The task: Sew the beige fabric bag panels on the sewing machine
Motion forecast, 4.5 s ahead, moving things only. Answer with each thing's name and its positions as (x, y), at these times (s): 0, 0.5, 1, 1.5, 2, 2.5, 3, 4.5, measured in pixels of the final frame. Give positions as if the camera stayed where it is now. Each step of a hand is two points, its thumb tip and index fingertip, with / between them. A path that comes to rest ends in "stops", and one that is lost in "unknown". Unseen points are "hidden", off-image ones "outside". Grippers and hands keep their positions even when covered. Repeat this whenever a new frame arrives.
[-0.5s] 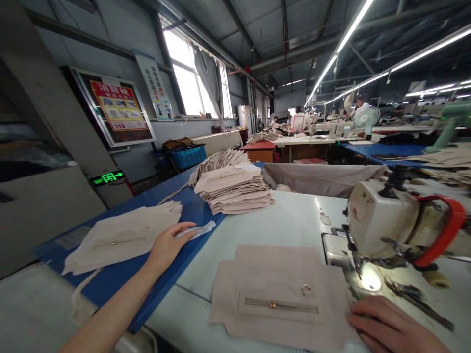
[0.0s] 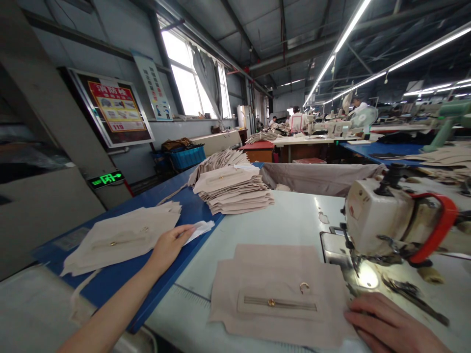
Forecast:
beige zippered bag panel: hidden (279, 294) (271, 283) (285, 283) (277, 273) (274, 268) (273, 265) (287, 254)
white label strip: (197, 229) (195, 216) (335, 306) (365, 288) (345, 283) (341, 281) (344, 283) (316, 251)
left hand: (195, 229)/(197, 230) (198, 214)/(193, 220) (328, 305)/(317, 312) (359, 304)/(370, 302) (331, 280)/(338, 290) (330, 279)/(341, 290) (326, 281)/(343, 291) (347, 279)/(357, 271)

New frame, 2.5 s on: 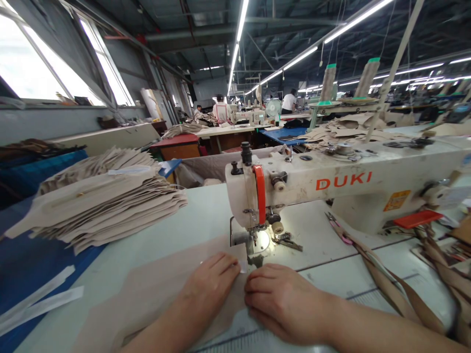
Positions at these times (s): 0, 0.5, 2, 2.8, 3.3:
beige zippered bag panel: (158, 299) (157, 296) (183, 269) (184, 268) (176, 263)
white label strip: (240, 267) (242, 267) (220, 247) (221, 245) (219, 239)
left hand: (230, 271)/(242, 274) (227, 274)/(244, 274) (247, 261)/(257, 248) (250, 257)/(258, 247) (245, 253)/(252, 242)
right hand: (250, 315)/(247, 312) (250, 315)/(248, 314) (260, 256)/(262, 260) stops

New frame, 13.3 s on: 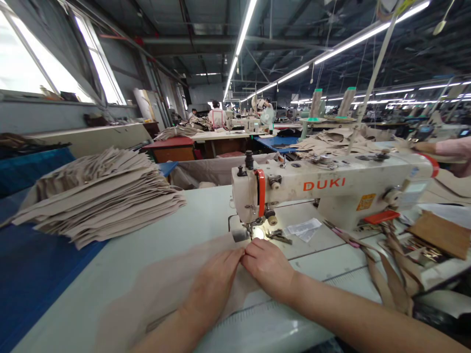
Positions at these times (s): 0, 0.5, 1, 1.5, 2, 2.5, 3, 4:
beige zippered bag panel: (169, 294) (175, 290) (182, 284) (185, 279) (183, 277) (179, 277) (188, 259) (187, 260)
white label strip: hidden (252, 264) (251, 257) (251, 255) (251, 257) (249, 252) hidden hidden
left hand: (231, 262)/(246, 254) (239, 266)/(250, 269) (238, 264)/(248, 268) (238, 263)/(251, 266) (238, 265)/(249, 268) (238, 269)/(248, 257) (243, 252)/(252, 244) (242, 246)/(251, 239)
right hand: (240, 260)/(243, 264) (260, 299)/(255, 296) (259, 298)/(253, 295) (260, 295)/(253, 295) (259, 278)/(255, 279) (255, 261)/(255, 262) (256, 249)/(258, 254) (257, 249)/(258, 253)

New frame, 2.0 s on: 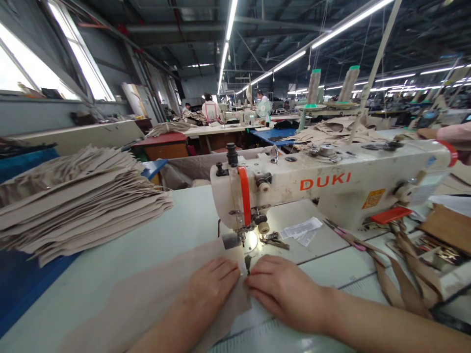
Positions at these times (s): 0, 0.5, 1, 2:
beige zippered bag panel: (158, 299) (155, 299) (167, 275) (166, 276)
left hand: (227, 277)/(241, 278) (227, 282)/(239, 266) (233, 261)/(244, 250) (232, 254)/(243, 244)
right hand: (250, 294)/(246, 295) (247, 271)/(247, 272) (249, 256)/(251, 261) (250, 256)/(251, 260)

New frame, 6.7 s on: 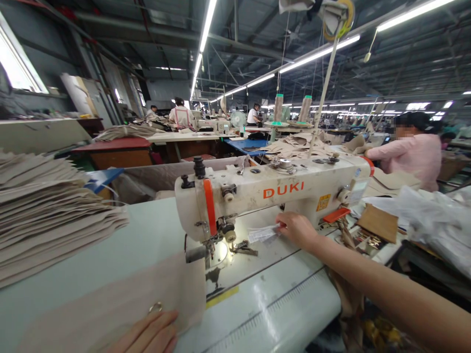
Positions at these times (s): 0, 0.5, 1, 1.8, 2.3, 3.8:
beige zippered bag panel: hidden (92, 343) outside outside outside (113, 316)
white label strip: (268, 227) (268, 222) (199, 288) (202, 292) (202, 284) (171, 274)
right hand: (281, 227)/(278, 227) (279, 225)/(278, 231) (196, 307)/(203, 312) (204, 351)/(199, 345) (207, 346)/(196, 343) (219, 272)/(220, 273)

